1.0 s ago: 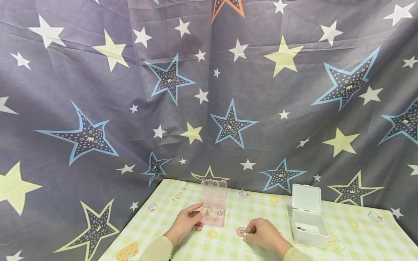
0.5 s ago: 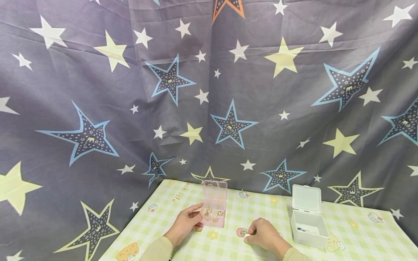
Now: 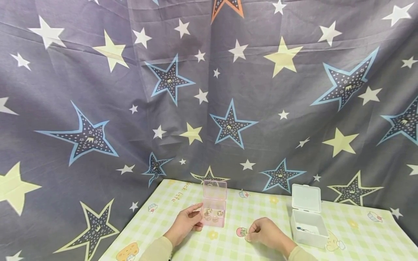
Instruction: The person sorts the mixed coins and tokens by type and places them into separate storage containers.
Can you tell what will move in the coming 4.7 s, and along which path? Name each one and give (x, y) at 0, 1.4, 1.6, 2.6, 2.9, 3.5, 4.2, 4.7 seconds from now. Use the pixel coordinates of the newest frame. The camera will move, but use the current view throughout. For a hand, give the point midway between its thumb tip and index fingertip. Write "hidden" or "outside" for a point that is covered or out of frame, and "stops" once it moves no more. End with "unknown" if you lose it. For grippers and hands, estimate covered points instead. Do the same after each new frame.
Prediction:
gold coin: (248, 236) (233, 211) (228, 212) (209, 217) stops
right hand: (243, 236) (230, 208) (224, 209) (220, 212) (224, 213) (243, 223) (238, 232) (238, 232)

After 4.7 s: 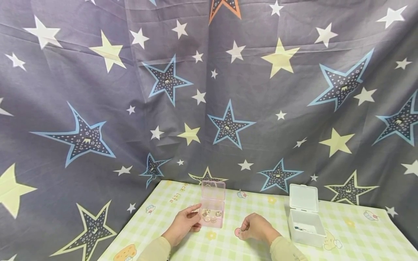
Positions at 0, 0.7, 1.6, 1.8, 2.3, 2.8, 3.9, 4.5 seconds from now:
shiny metal coin: (240, 232) (241, 233) (242, 234) (242, 235) (243, 231) (234, 212) (221, 214) hidden
right hand: (236, 233) (237, 233) (236, 232) (236, 233) (238, 228) (229, 209) (216, 212) unknown

